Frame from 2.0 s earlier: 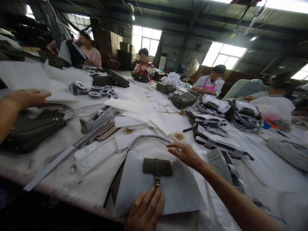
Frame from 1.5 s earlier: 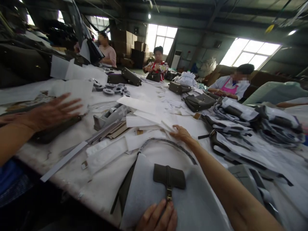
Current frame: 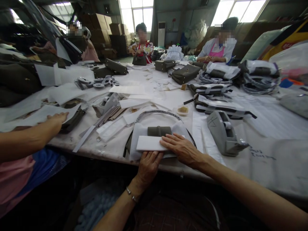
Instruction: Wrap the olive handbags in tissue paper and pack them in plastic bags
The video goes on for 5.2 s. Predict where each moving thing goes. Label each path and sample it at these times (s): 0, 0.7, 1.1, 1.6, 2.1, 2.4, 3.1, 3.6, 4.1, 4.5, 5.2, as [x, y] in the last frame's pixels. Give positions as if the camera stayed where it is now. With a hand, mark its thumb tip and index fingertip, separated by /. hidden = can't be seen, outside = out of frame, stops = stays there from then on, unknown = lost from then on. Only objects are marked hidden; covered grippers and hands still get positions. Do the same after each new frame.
white foam tube: hidden hidden hidden hidden hidden hidden hidden hidden hidden [98, 210] [145, 168]
left hand: [159, 158]/[164, 151] [163, 152]/[167, 144] [163, 150]/[162, 139] [162, 157]/[166, 147] [163, 151]/[167, 143] [161, 148]/[165, 141] [167, 150]/[167, 144] [160, 175]/[163, 167] outside [91, 218]/[95, 217] [167, 169]/[170, 165]
right hand: [173, 148]/[160, 143] [172, 150]/[160, 146] [169, 159]/[164, 143] [169, 160]/[164, 143] [169, 152]/[166, 141] [170, 143]/[169, 143] [174, 147]/[162, 142] unknown

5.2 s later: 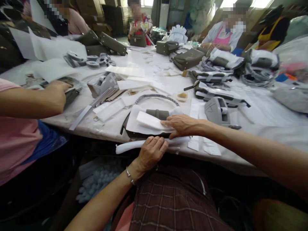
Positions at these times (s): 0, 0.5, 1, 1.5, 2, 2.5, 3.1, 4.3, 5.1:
white foam tube: [143, 144] [147, 135] [145, 132] hidden hidden hidden hidden hidden hidden
left hand: [164, 146]/[167, 142] [163, 139]/[167, 136] [162, 126]/[161, 123] [141, 130]/[150, 123] [157, 129]/[162, 122] [156, 135]/[162, 124] [141, 118]/[140, 115] [159, 137]/[161, 125] [158, 127]/[163, 118]
right hand: [170, 137]/[161, 124] [175, 141]/[163, 125] [167, 134]/[164, 127] [168, 134]/[162, 123] [169, 135]/[163, 125] [168, 133]/[163, 124] [168, 130]/[158, 122] [166, 131]/[160, 120] [167, 126]/[164, 117]

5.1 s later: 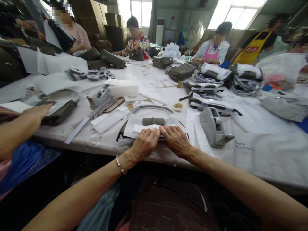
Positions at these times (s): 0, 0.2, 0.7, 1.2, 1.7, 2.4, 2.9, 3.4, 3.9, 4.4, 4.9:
olive handbag with tissue cover: [153, 127] [152, 126] [149, 128] [149, 128] [147, 125] [147, 126] [145, 124] [149, 128] [146, 132] stops
white rectangular foam pad: [152, 130] [150, 128] [149, 131] [148, 130] [144, 126] [143, 125] [141, 124] [146, 129] [146, 135] stops
white foam tube: hidden [136, 139] [136, 139] [136, 139] [132, 140] [128, 143] [127, 144] [129, 145] [125, 150] stops
long tissue paper strip: [191, 128] [191, 128] [191, 128] [191, 128] [197, 130] [195, 135] [180, 151] [172, 145] [164, 137] [164, 146] [157, 141]
left hand: [155, 138]/[160, 130] [155, 136]/[159, 128] [149, 139]/[155, 134] [149, 138]/[155, 133] [144, 135]/[150, 127] [145, 134]/[149, 126] [145, 132]/[146, 123] [146, 137]/[152, 130] [146, 138]/[151, 133] [147, 143]/[153, 137] [147, 144]/[154, 137]
right hand: [164, 137]/[161, 128] [164, 132]/[161, 131] [174, 108]/[174, 104] [180, 110]/[181, 105] [188, 133]/[189, 132] [188, 131]/[184, 129] [176, 133]/[176, 126] unknown

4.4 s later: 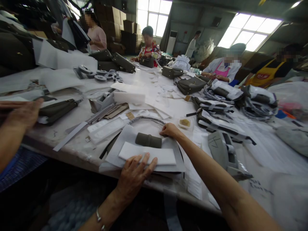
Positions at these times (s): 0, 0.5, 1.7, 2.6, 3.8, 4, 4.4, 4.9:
long tissue paper strip: [170, 181] [170, 184] [174, 192] [173, 193] [173, 187] [174, 188] [171, 195] [169, 193]
left hand: [148, 167]/[156, 160] [148, 167]/[156, 160] [159, 170]/[167, 161] [159, 172]/[170, 165] [158, 174]/[171, 166] [159, 174]/[171, 166] [160, 174]/[171, 166] [161, 175]/[171, 168]
right hand: [161, 135]/[163, 133] [165, 127]/[168, 121] [159, 142]/[158, 142] [168, 147]/[165, 147] [187, 204]/[178, 192] [181, 201]/[174, 192] [174, 209]/[168, 209] [170, 215]/[170, 223]

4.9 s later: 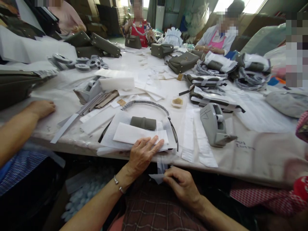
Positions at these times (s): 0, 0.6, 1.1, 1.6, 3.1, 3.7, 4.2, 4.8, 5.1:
long tissue paper strip: [161, 160] [161, 141] [162, 140] [162, 139] [163, 134] [163, 134] stops
piece of clear tape: hidden hidden hidden hidden hidden [230, 126] [240, 144] [157, 128] [157, 130]
left hand: [155, 148]/[163, 141] [160, 152]/[157, 149] [156, 139]/[156, 141] [165, 146]/[160, 145] [169, 152]/[164, 136] [168, 150]/[164, 136] [167, 150]/[164, 137] [169, 153]/[163, 137] [169, 154]/[163, 137]
right hand: [164, 176]/[164, 182] [161, 134]/[160, 135] [160, 129]/[163, 132] [159, 129]/[161, 131] [234, 123]/[236, 126] [233, 126]/[231, 129] [230, 146]/[233, 153] [160, 126]/[160, 125] [158, 127]/[155, 122]

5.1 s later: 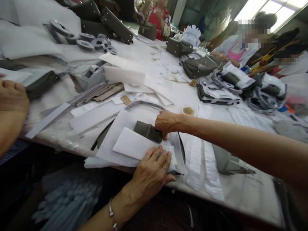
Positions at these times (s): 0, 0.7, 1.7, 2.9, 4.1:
olive handbag with tissue cover: [145, 141] [145, 141] [155, 138] [159, 145] [159, 142]
white rectangular foam pad: [142, 148] [142, 148] [155, 147] [159, 154] [159, 151]
white foam tube: [112, 163] [112, 163] [112, 163] [129, 169] [135, 162]
long tissue paper strip: [168, 151] [169, 152] [180, 146] [184, 155] [184, 147]
left hand: [176, 179]/[171, 155] [176, 178]/[171, 155] [185, 173]/[182, 151] [126, 152]/[132, 143] [130, 155]/[135, 142]
right hand: [165, 139]/[162, 132] [159, 132]/[159, 124] [159, 122]/[164, 123] [143, 162]/[147, 139] [148, 156]/[144, 142]

